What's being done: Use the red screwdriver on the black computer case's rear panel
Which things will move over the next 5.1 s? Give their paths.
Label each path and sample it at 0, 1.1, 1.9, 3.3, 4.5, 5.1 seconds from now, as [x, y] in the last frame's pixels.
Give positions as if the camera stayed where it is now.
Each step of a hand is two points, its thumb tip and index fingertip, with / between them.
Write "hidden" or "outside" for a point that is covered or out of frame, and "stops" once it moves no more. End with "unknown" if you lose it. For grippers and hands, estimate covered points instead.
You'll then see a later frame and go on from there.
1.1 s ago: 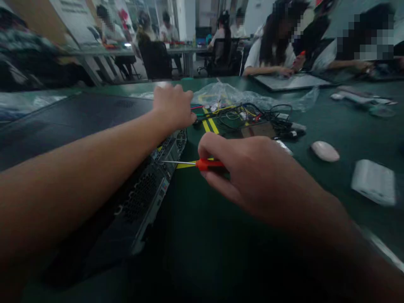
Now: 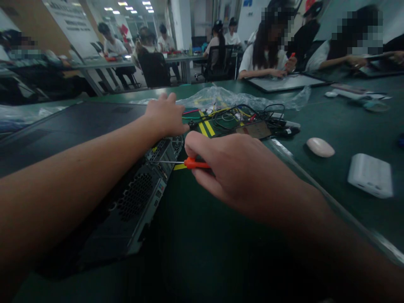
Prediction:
left hand: [194, 128]/[183, 113] [196, 127]/[185, 112] [203, 130]/[188, 113] [194, 127]/[183, 113] [191, 130]/[186, 113] [195, 131]/[188, 113]
right hand: [201, 160]/[188, 153] [203, 162]/[193, 153] [192, 161]/[197, 156] [202, 158]/[190, 145] [200, 158]/[189, 148] [193, 160]/[200, 164]

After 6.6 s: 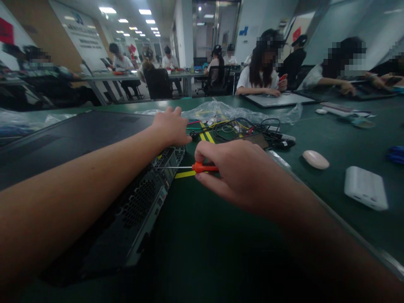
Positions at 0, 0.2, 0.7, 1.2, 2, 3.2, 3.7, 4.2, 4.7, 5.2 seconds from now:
right hand: [203, 169]/[202, 164] [202, 169]/[201, 164] [196, 175]/[198, 163] [201, 169]/[196, 158] [202, 168]/[199, 160] [203, 166]/[192, 155] [202, 166]/[194, 157] [202, 166]/[195, 157] [200, 168]/[199, 161] [191, 165]/[203, 169]

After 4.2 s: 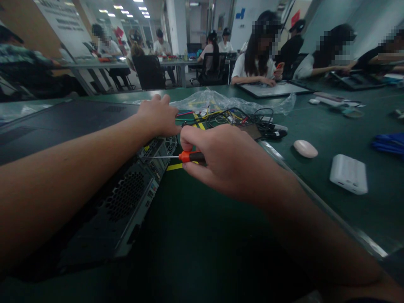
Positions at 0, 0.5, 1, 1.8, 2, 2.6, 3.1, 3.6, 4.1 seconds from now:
right hand: [190, 157]/[184, 148] [188, 159]/[187, 152] [178, 155]/[192, 160] [192, 156]/[183, 149] [190, 157]/[183, 148] [188, 158]/[188, 154] [181, 160]/[191, 158] [191, 158]/[187, 153] [190, 159]/[193, 158]

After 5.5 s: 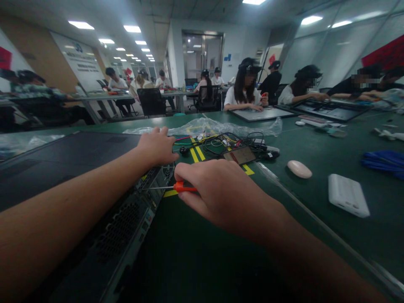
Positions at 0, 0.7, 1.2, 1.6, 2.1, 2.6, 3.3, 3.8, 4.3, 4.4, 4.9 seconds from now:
left hand: [178, 153]/[171, 144] [178, 153]/[172, 144] [178, 153]/[171, 145] [178, 153]/[171, 144] [178, 154]/[173, 144] [182, 155]/[175, 142] [184, 153]/[171, 143] [182, 151]/[170, 143] [188, 157]/[171, 143] [189, 156]/[171, 144] [185, 155]/[171, 143]
right hand: [183, 190]/[186, 190] [185, 188]/[183, 186] [184, 189]/[185, 186] [176, 188]/[188, 194] [186, 184]/[184, 184] [186, 185]/[179, 177] [173, 192]/[180, 183] [185, 183]/[178, 178] stops

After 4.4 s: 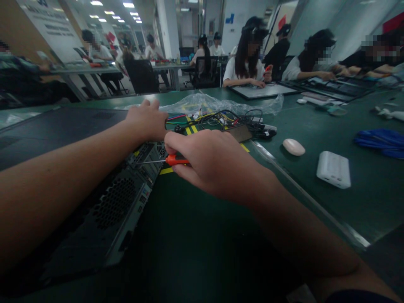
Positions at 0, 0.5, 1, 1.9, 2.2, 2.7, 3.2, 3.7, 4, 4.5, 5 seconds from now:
left hand: [184, 133]/[165, 120] [180, 131]/[166, 120] [177, 131]/[165, 120] [176, 137]/[170, 119] [175, 134]/[169, 120] [177, 132]/[168, 119] [173, 129]/[165, 120] [178, 134]/[168, 120] [180, 128]/[166, 120] [178, 134]/[167, 121] [176, 131]/[166, 121]
right hand: [180, 156]/[171, 151] [178, 158]/[172, 151] [170, 160]/[171, 153] [176, 157]/[168, 150] [177, 157]/[171, 152] [169, 159]/[177, 159] [179, 158]/[171, 150] [179, 158]/[171, 151] [179, 156]/[170, 150] [178, 158]/[173, 153] [169, 156]/[179, 160]

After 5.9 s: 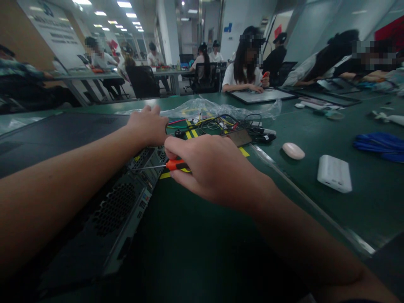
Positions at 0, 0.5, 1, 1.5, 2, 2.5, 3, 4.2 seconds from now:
left hand: [183, 139]/[166, 125] [178, 136]/[166, 124] [173, 133]/[167, 125] [176, 138]/[168, 125] [180, 138]/[166, 124] [177, 137]/[168, 125] [172, 131]/[166, 124] [176, 136]/[167, 124]

